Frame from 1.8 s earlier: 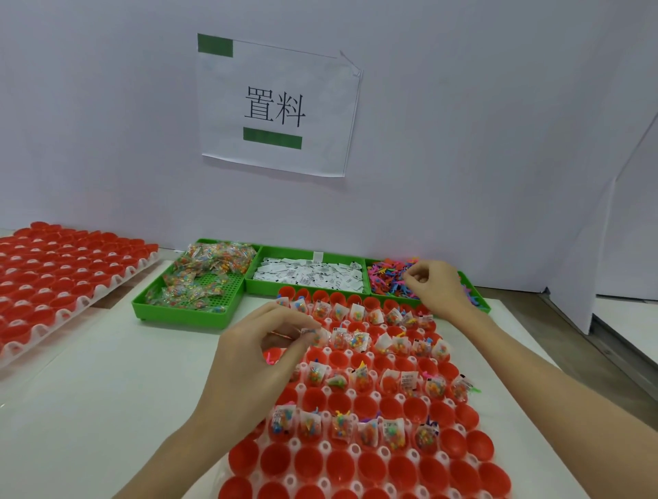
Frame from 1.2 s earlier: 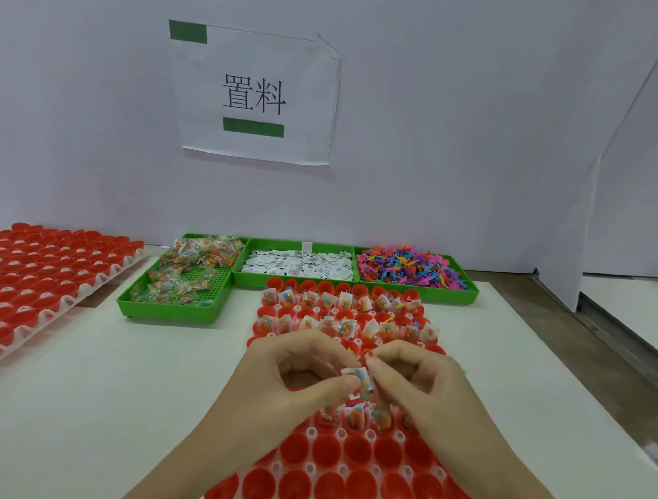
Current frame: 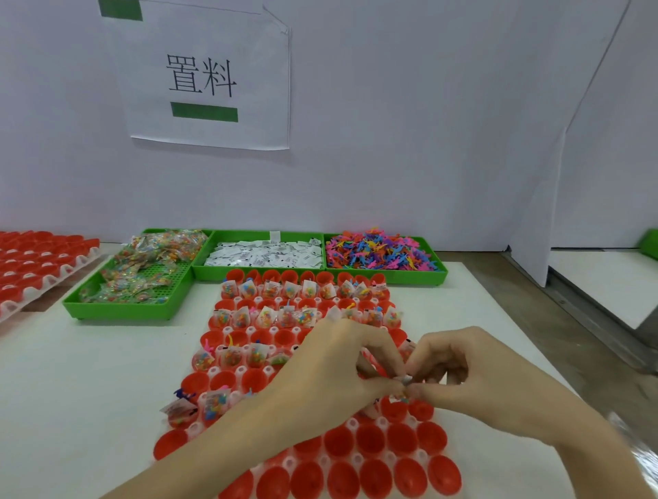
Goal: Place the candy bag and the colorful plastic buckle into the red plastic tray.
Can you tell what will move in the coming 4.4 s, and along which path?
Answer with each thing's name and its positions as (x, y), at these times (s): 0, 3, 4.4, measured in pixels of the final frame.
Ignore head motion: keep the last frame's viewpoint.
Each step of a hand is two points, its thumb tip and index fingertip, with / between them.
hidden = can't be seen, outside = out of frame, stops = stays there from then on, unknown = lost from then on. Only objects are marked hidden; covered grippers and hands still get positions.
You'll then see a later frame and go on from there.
small clear candy bag with white slip: (402, 383) (393, 403) (393, 403)
left hand: (400, 383)/(399, 374) (315, 300)/(311, 310) (209, 276)/(218, 264)
right hand: (407, 391)/(404, 384) (394, 381)/(388, 374) (396, 331)/(392, 352)

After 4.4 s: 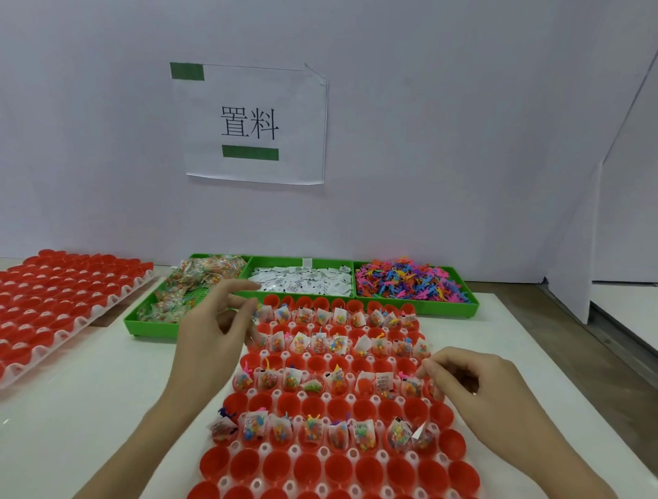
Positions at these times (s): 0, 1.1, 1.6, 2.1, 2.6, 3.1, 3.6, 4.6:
small clear candy bag: (250, 327) (261, 327) (268, 331) (292, 343) (317, 373) (299, 351) (290, 348) (402, 358)
small white paper packet: hidden hidden (336, 284) (338, 327) (320, 375) (301, 355) (335, 353) (400, 350)
left hand: (252, 303)/(260, 293) (261, 326)/(262, 318) (267, 333)/(267, 325) (285, 352)/(286, 327) (312, 378)/(312, 362) (296, 361)/(297, 341) (286, 356)/(289, 342) (395, 358)/(397, 345)
right hand: (425, 364)/(422, 386) (334, 290)/(341, 288) (332, 286)/(339, 285) (342, 320)/(327, 315) (327, 364)/(312, 358) (374, 283)/(369, 284) (369, 294)/(374, 292) (413, 358)/(406, 353)

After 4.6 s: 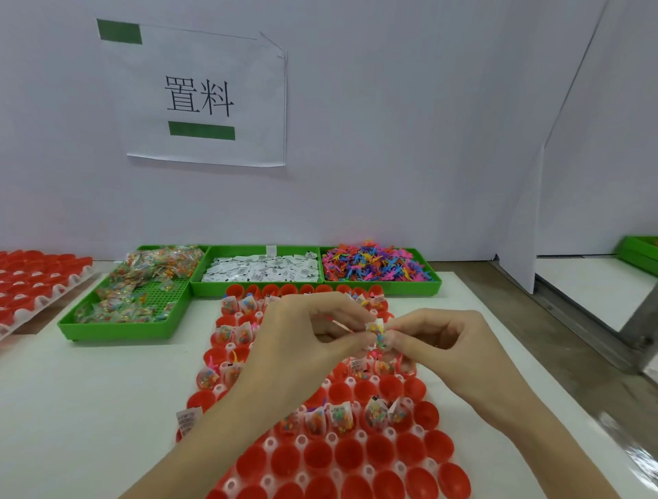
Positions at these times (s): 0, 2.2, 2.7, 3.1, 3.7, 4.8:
small clear candy bag: (378, 336) (427, 410) stops
small clear candy bag: hidden hidden hidden hidden (143, 305) (227, 300)
left hand: (371, 337)/(372, 323) (423, 406)/(426, 410) (439, 399)/(433, 393) (207, 278)/(208, 273) (143, 308)/(140, 295) (222, 316)/(220, 282)
right hand: (389, 336)/(382, 331) (426, 411)/(427, 403) (448, 357)/(436, 377) (435, 352)/(422, 371) (426, 360)/(410, 370) (298, 265)/(299, 265)

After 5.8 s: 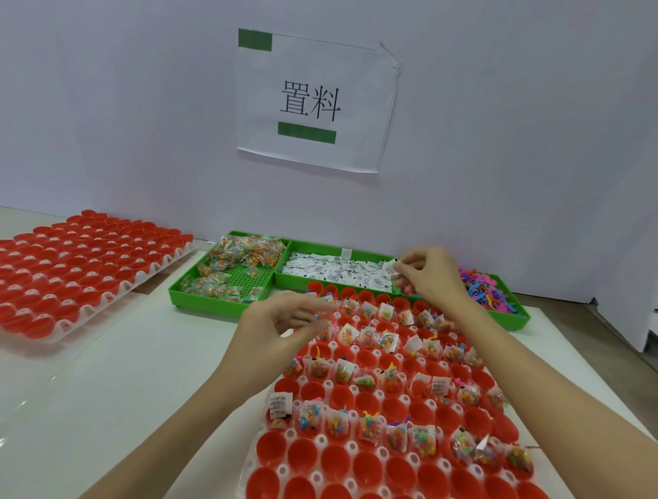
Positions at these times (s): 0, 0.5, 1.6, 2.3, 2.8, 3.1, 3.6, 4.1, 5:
small clear candy bag: (327, 317) (329, 318) (328, 317) (366, 353) (362, 337) (342, 320) (335, 319) (338, 326) (356, 357)
small white paper packet: (391, 270) hidden hidden (379, 360) (359, 336) (347, 323) (340, 324) (343, 331) hidden
left hand: (324, 325)/(333, 306) (324, 326)/(334, 310) (323, 326)/(331, 308) (369, 362)/(368, 338) (362, 346)/(360, 333) (346, 332)/(334, 321) (338, 330)/(329, 319) (341, 336)/(340, 323) (356, 366)/(351, 348)
right hand: (397, 266)/(398, 267) (379, 277)/(405, 289) (388, 277)/(390, 286) (375, 336)/(371, 361) (391, 290)/(377, 318) (424, 274)/(419, 279) (401, 290)/(423, 294) (416, 276)/(420, 277) (368, 366)/(357, 357)

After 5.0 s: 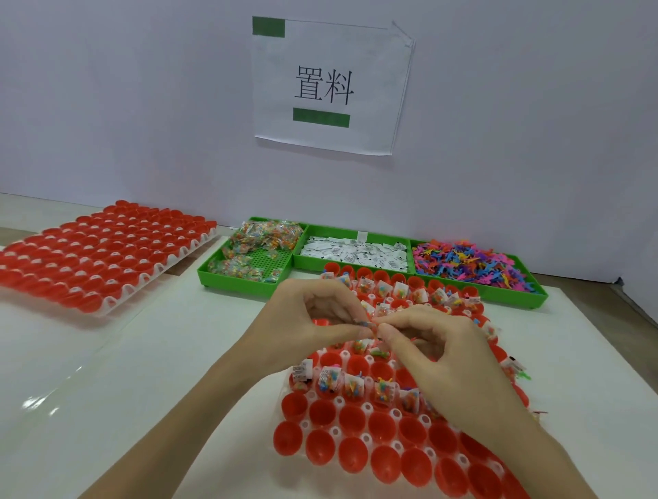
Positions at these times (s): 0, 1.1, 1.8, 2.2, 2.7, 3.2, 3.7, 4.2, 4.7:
small clear candy bag: (368, 326) (292, 402) stops
small clear candy bag: hidden hidden hidden hidden hidden (266, 270) (286, 241) (344, 292) (328, 287)
left hand: (369, 333)/(364, 317) (284, 401)/(289, 390) (286, 402)/(287, 387) (283, 405)/(286, 391) (260, 275)/(260, 277) (257, 267)/(262, 268) (289, 248)/(287, 240) (339, 300)/(350, 284) (324, 291)/(333, 280)
right hand: (380, 333)/(369, 325) (294, 411)/(296, 403) (290, 411)/(287, 406) (318, 369)/(320, 377) (438, 287)/(415, 316) (440, 287)/(421, 320) (459, 281)/(439, 309) (459, 285)/(438, 309) (407, 243)/(400, 242)

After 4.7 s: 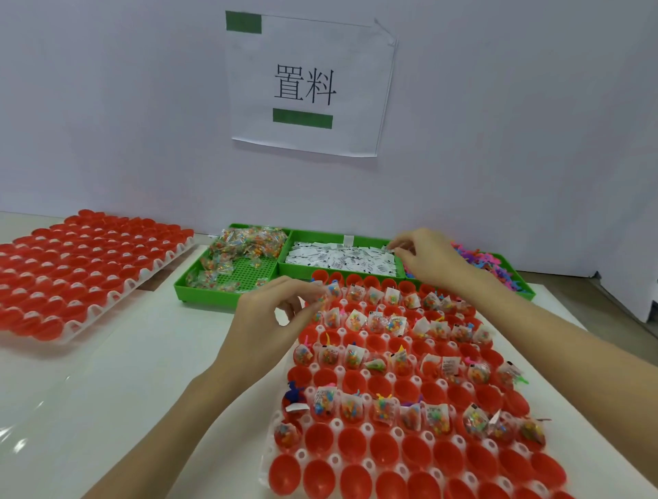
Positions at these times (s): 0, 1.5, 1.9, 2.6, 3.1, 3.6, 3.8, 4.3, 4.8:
small clear candy bag: (321, 299) (319, 299) (337, 298) (386, 354) (374, 345) (358, 325) (356, 323) (353, 322) (375, 335)
small white paper packet: hidden (391, 257) (380, 282) (390, 359) (369, 341) (350, 323) (347, 320) (346, 320) (366, 329)
blue plastic buckle: hidden hidden hidden hidden hidden hidden hidden (468, 266) (420, 300)
left hand: (316, 304)/(326, 292) (314, 309)/(318, 298) (334, 304)/(329, 288) (382, 362)/(383, 326) (376, 355)/(378, 319) (359, 338)/(358, 315) (354, 334)/(354, 311) (354, 334)/(353, 313) (378, 346)/(374, 322)
right hand: (397, 247)/(390, 246) (391, 255)/(391, 256) (380, 276)/(381, 273) (393, 336)/(384, 346) (414, 309)/(398, 312) (466, 272)/(447, 269) (460, 278)/(448, 276) (463, 261)/(464, 262) (429, 300)/(421, 291)

